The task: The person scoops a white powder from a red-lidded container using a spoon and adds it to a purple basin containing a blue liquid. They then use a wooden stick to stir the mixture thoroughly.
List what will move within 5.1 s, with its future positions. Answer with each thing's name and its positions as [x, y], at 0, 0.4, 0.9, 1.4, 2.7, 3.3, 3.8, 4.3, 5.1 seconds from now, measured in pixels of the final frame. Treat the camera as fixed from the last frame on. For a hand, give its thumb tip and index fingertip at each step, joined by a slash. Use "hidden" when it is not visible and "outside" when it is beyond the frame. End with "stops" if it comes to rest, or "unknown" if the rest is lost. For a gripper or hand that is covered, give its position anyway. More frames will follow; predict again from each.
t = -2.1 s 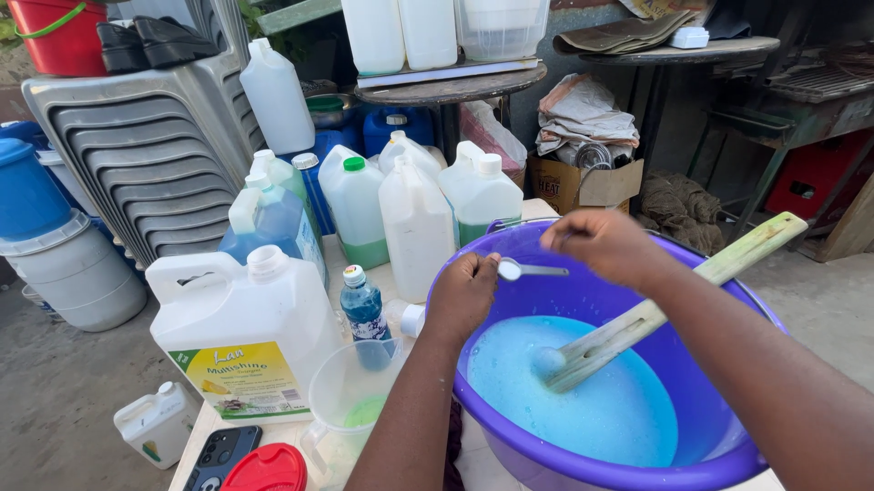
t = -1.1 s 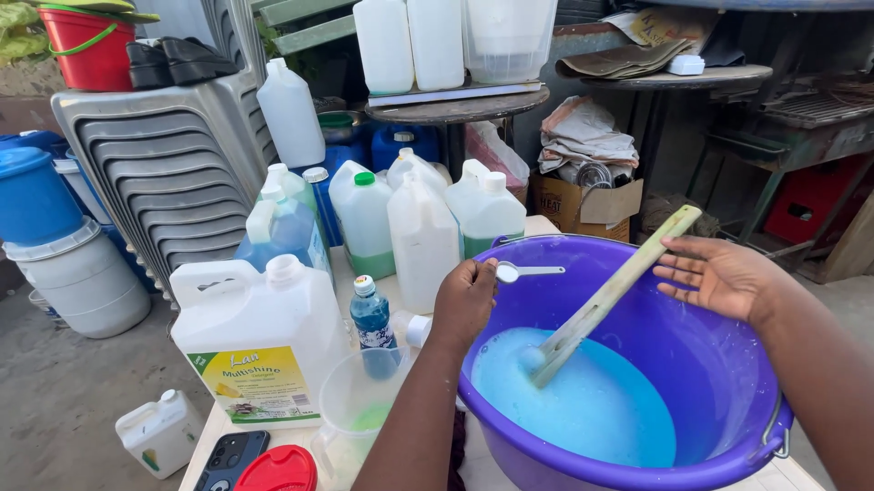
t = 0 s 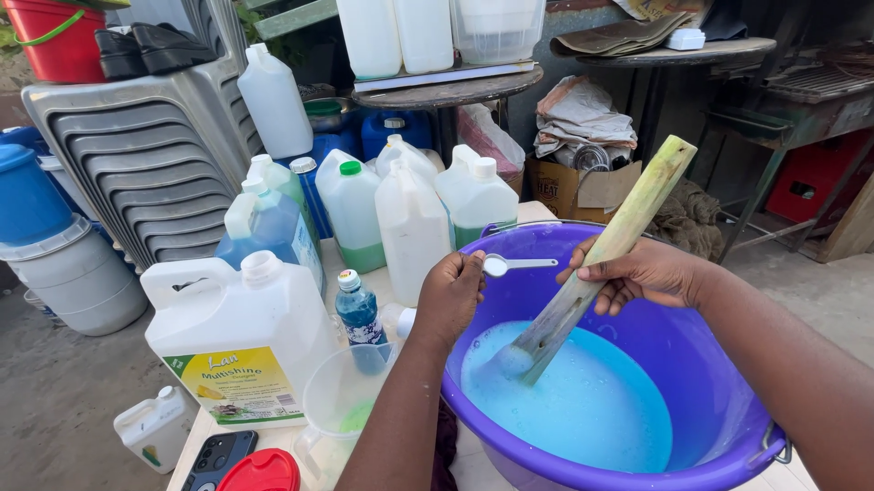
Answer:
wooden stirring stick: [605, 255] [626, 227] [609, 255] [623, 252] [635, 224] [644, 219] stops
right hand: [572, 274]/[567, 267] [587, 243]/[587, 234] [577, 231]/[583, 253] [585, 231]/[600, 257] [599, 223]/[609, 246] [606, 215]/[614, 234] [606, 215]/[619, 237] stops

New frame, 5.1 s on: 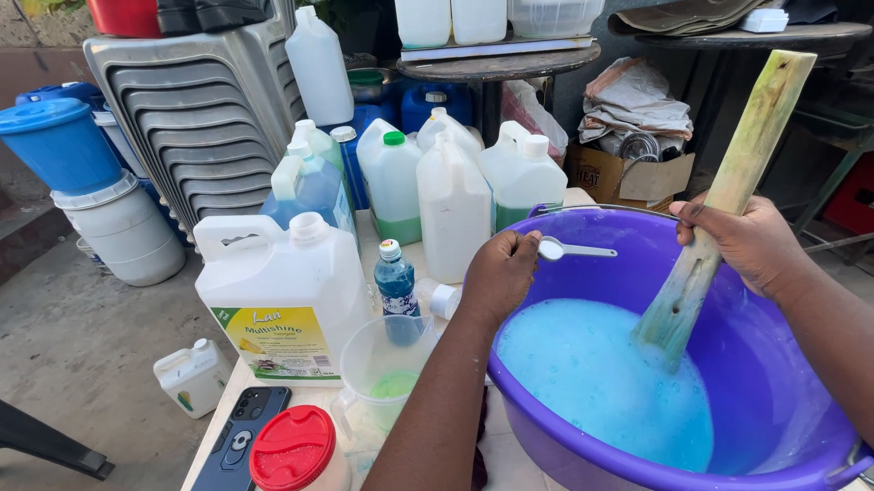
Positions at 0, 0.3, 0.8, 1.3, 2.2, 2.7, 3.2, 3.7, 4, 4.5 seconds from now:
wooden stirring stick: [722, 207] [724, 207] [723, 208] [724, 208] [725, 208] [727, 208] [728, 206] [727, 215] [706, 221] [729, 213]
right hand: [673, 203]/[687, 230] [675, 203]/[687, 225] [675, 204]/[687, 224] [676, 203]/[687, 219] [675, 205]/[691, 229] [679, 203]/[689, 220] [681, 201]/[687, 221] [685, 194]/[692, 219] [665, 209]/[667, 218] [683, 195]/[695, 219]

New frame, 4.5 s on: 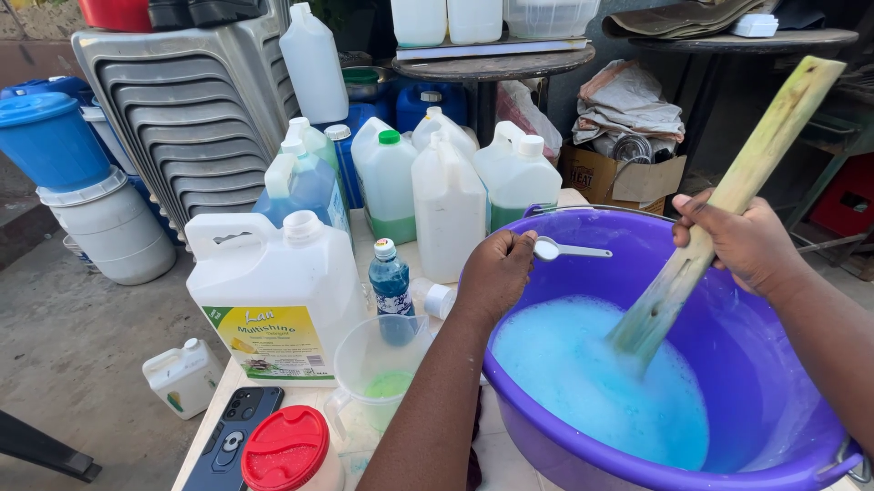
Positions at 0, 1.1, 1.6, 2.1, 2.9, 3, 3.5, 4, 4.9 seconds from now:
wooden stirring stick: [721, 214] [720, 203] [708, 211] [714, 216] [702, 218] [687, 235] [687, 257] [701, 244] [694, 222]
right hand: [676, 196]/[687, 220] [665, 193]/[666, 219] [669, 193]/[670, 216] [675, 194]/[685, 220] [664, 207]/[647, 239] [653, 223]/[647, 259] [645, 238]/[665, 259] [665, 217]/[685, 236] [645, 226]/[662, 251]

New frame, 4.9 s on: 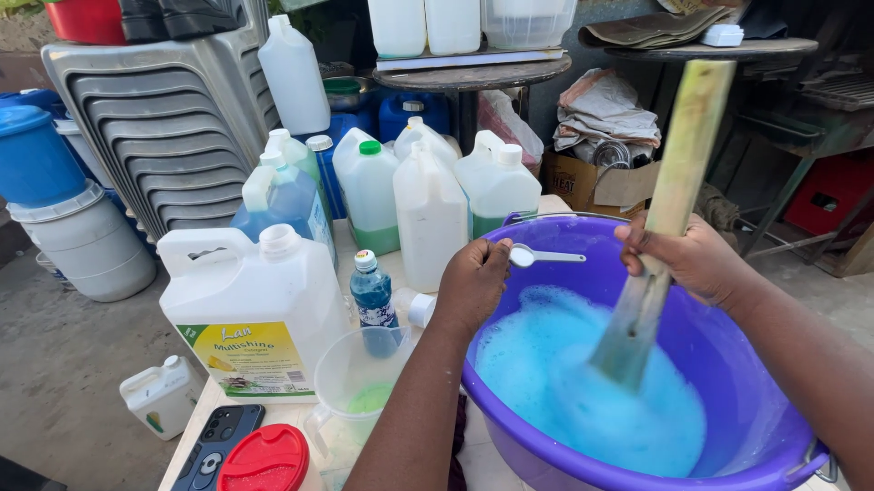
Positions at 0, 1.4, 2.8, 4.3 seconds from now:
wooden stirring stick: [664, 228] [698, 202] [657, 248] [644, 269]
right hand: [618, 233]/[635, 256] [646, 205]/[644, 242] [622, 238]/[627, 266] [607, 265]/[615, 280]

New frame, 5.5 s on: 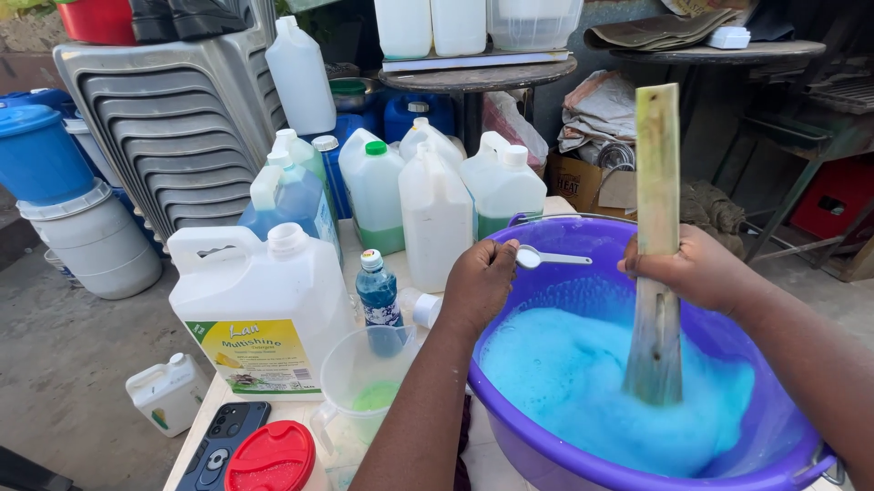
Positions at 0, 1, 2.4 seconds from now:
right hand: [622, 263]/[629, 268] [617, 258]/[629, 269] [619, 248]/[629, 249]

